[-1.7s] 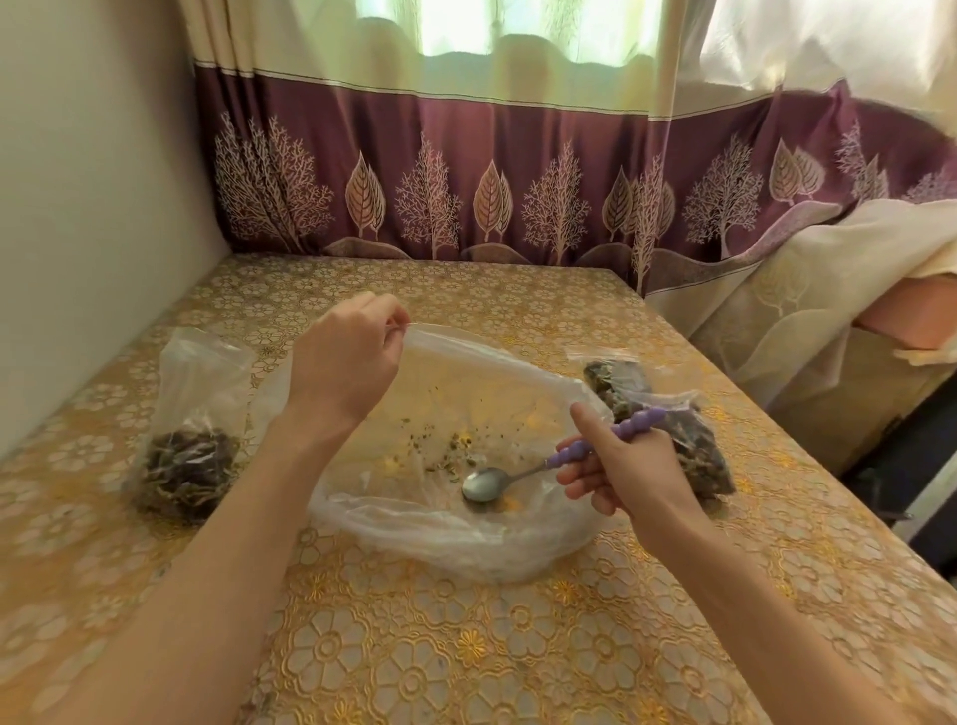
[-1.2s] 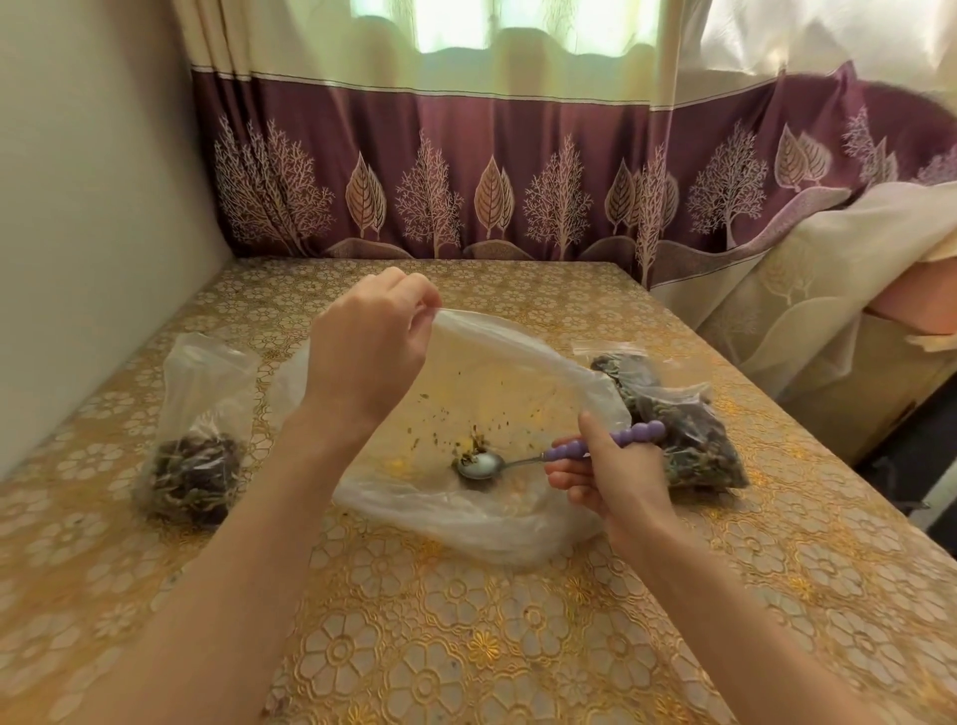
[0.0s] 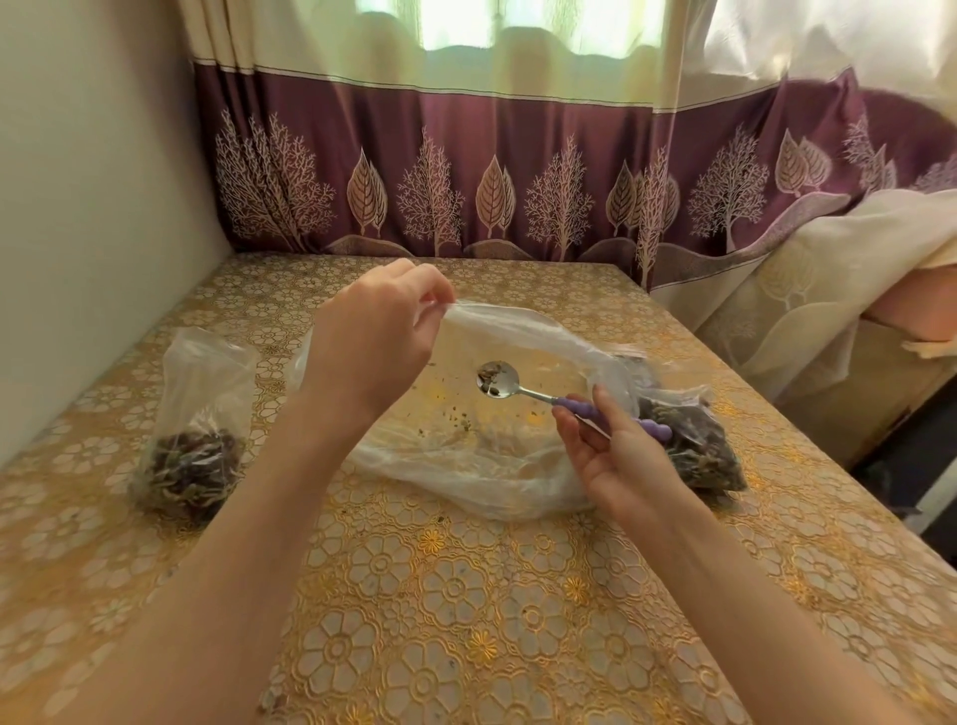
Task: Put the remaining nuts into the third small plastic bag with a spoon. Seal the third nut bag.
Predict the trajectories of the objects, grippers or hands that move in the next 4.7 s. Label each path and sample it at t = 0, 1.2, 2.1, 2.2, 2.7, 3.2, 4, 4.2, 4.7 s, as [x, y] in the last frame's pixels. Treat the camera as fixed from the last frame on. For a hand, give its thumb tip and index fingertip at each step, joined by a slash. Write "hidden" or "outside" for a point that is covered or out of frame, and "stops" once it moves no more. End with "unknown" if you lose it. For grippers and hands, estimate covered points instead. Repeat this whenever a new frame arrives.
metal spoon with purple handle: [571, 405] [519, 437] [480, 413] [479, 408] [526, 416] [403, 300] [159, 327] [228, 299] [483, 434]
large clear plastic bag: [471, 408] [470, 407] [490, 399] [490, 395] [458, 400] [446, 399] stops
half-filled small zip bag of nuts: [194, 441] [194, 441] [194, 441] [194, 441] [194, 441] [194, 441] [189, 442] [186, 437] [238, 422]
left hand: [439, 293]/[447, 294] [460, 291]/[461, 292] [464, 291]/[468, 290] [459, 288]/[462, 288] [421, 310]/[396, 269] [214, 355]/[123, 278] [223, 466]/[190, 392] [222, 460]/[176, 391] [286, 462]/[266, 392]
right hand: [587, 381]/[560, 400] [537, 402]/[513, 438] [501, 385]/[472, 416] [501, 382]/[468, 410] [548, 387]/[514, 420] [464, 269]/[412, 314] [273, 323]/[249, 316] [335, 278]/[306, 300] [491, 435]/[483, 415]

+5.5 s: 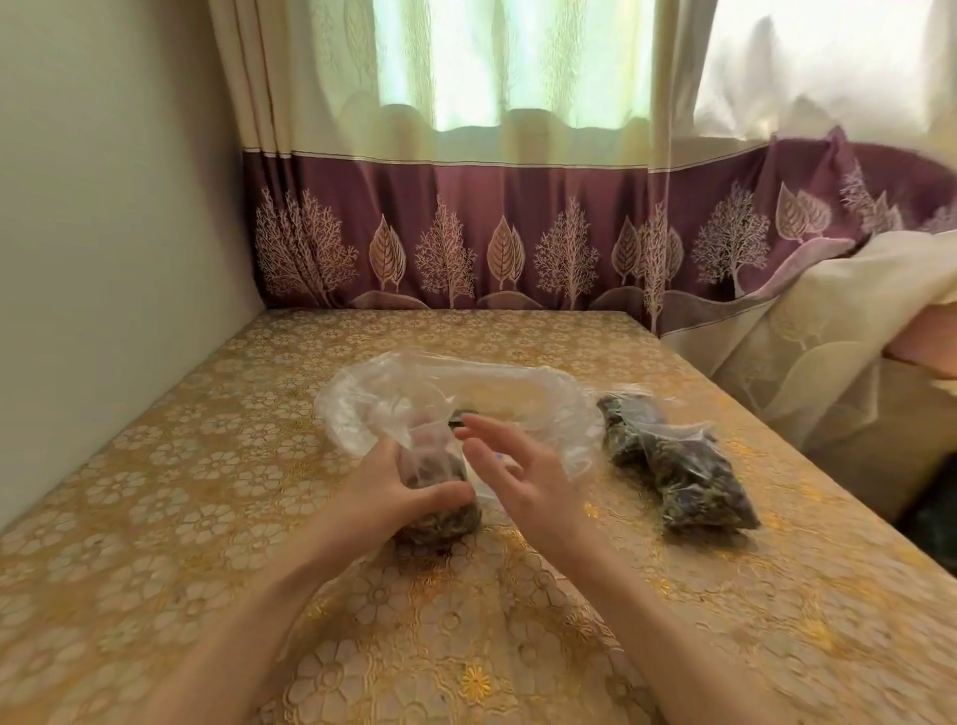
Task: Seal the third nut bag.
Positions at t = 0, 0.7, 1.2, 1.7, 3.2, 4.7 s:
half-filled small zip bag of nuts: [432, 486] [394, 498] [432, 473] [454, 472] [466, 497] [469, 507]
left hand: [479, 493]/[446, 459] [423, 442]/[404, 422] [393, 409]/[403, 410] [407, 408]/[414, 421] [420, 439]/[426, 443] [443, 453]/[462, 442]
right hand: [463, 443]/[452, 412] [430, 452]/[425, 436] [481, 383]/[475, 387] [485, 394]/[469, 393] [506, 420]/[501, 427] [473, 443]/[470, 444]

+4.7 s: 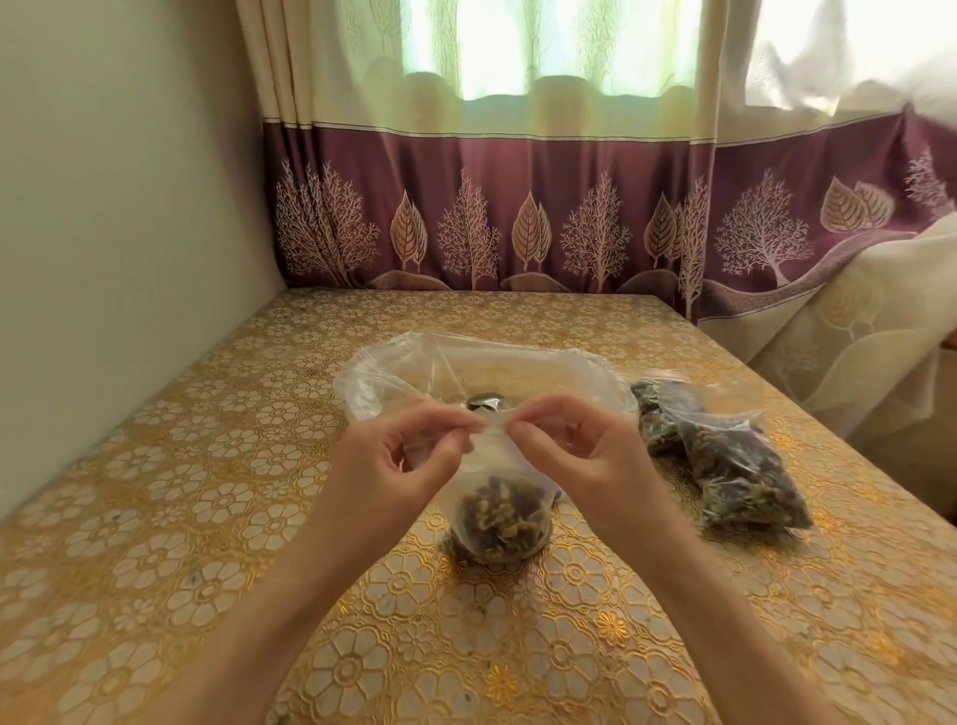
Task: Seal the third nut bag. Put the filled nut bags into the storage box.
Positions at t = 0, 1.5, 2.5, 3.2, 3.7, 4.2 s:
half-filled small zip bag of nuts: [498, 496] [498, 481] [616, 456] [823, 322] outside hidden
full small zip bag of nuts: [745, 472] [745, 472] [751, 460] outside hidden hidden
left hand: [470, 436]/[490, 425] [423, 405]/[405, 407] [591, 406]/[616, 424] [777, 295]/[818, 320] outside unknown
right hand: [502, 426]/[500, 427] [564, 391]/[539, 391] [735, 456]/[738, 417] outside unknown

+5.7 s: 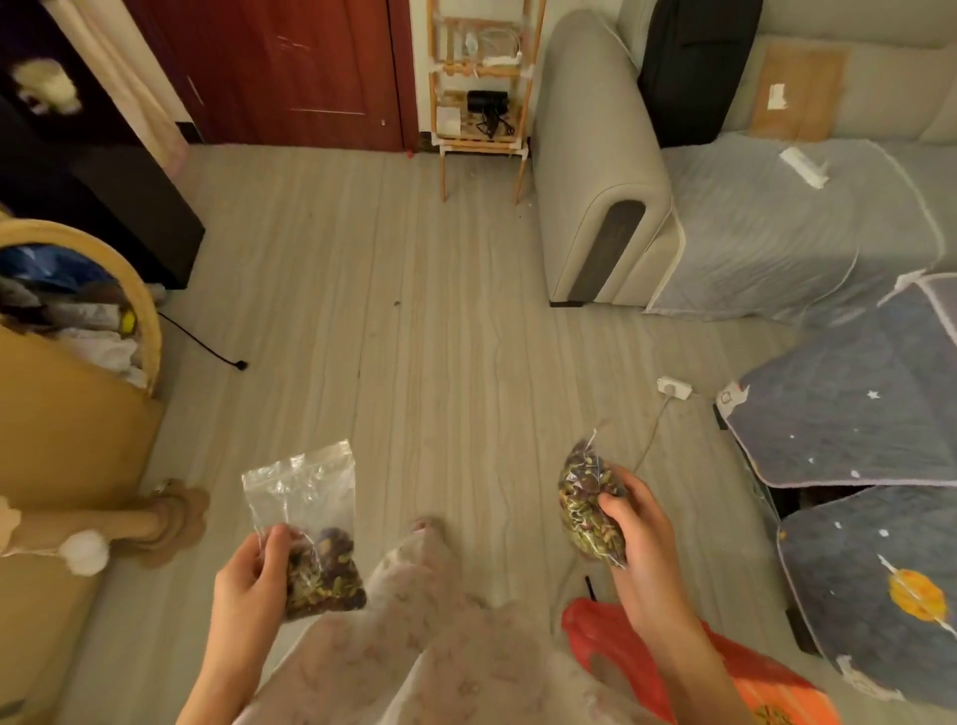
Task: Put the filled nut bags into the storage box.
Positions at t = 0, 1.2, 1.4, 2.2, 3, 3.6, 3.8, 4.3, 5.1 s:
half-filled small zip bag of nuts: [311, 535] [429, 75] [431, 50] outside outside outside outside hidden hidden
full small zip bag of nuts: [591, 501] [558, 30] outside outside outside outside outside hidden hidden
left hand: [284, 527]/[309, 547] [416, 67]/[429, 72] [419, 43]/[432, 46] outside outside outside outside [496, 2]/outside [516, 97]/[505, 84]
right hand: [597, 497]/[593, 469] [563, 60]/[559, 48] [562, 28]/[559, 16] outside outside outside outside outside [404, 40]/[411, 42]

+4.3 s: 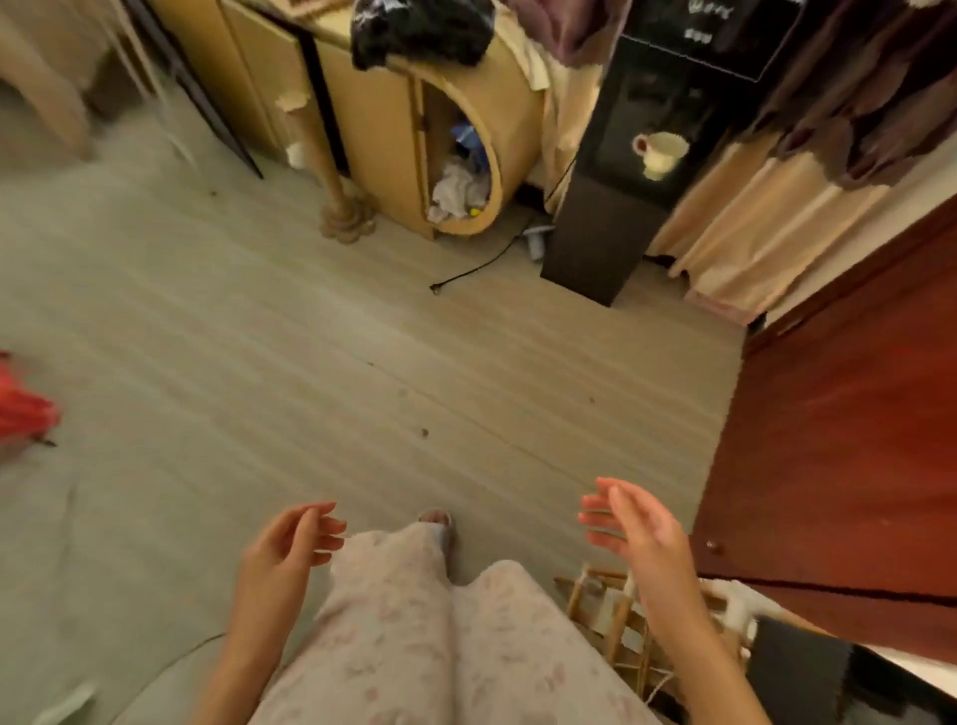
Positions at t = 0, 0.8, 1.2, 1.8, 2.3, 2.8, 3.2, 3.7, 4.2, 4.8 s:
left hand: [312, 514]/[337, 511] [72, 384]/[90, 372] [52, 260]/[66, 248] outside/[4, 155] outside outside outside outside outside outside
right hand: [610, 491]/[590, 486] [300, 299]/[283, 302] [226, 178]/[212, 181] [130, 59]/[118, 63] outside outside outside outside outside outside

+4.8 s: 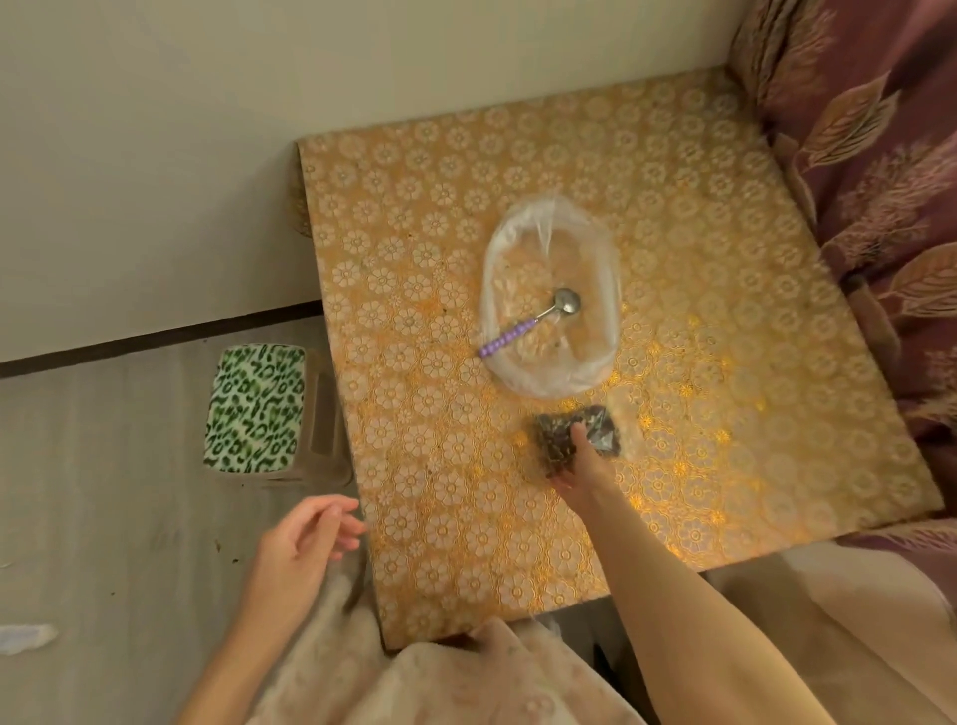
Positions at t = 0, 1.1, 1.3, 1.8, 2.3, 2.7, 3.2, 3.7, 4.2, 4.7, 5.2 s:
full small zip bag of nuts: [579, 437] outside outside outside outside hidden hidden hidden hidden hidden hidden
left hand: [337, 511]/[359, 509] [347, 556]/[357, 581] [373, 671]/[380, 701] outside outside unknown
right hand: [569, 425]/[571, 445] outside outside outside outside unknown

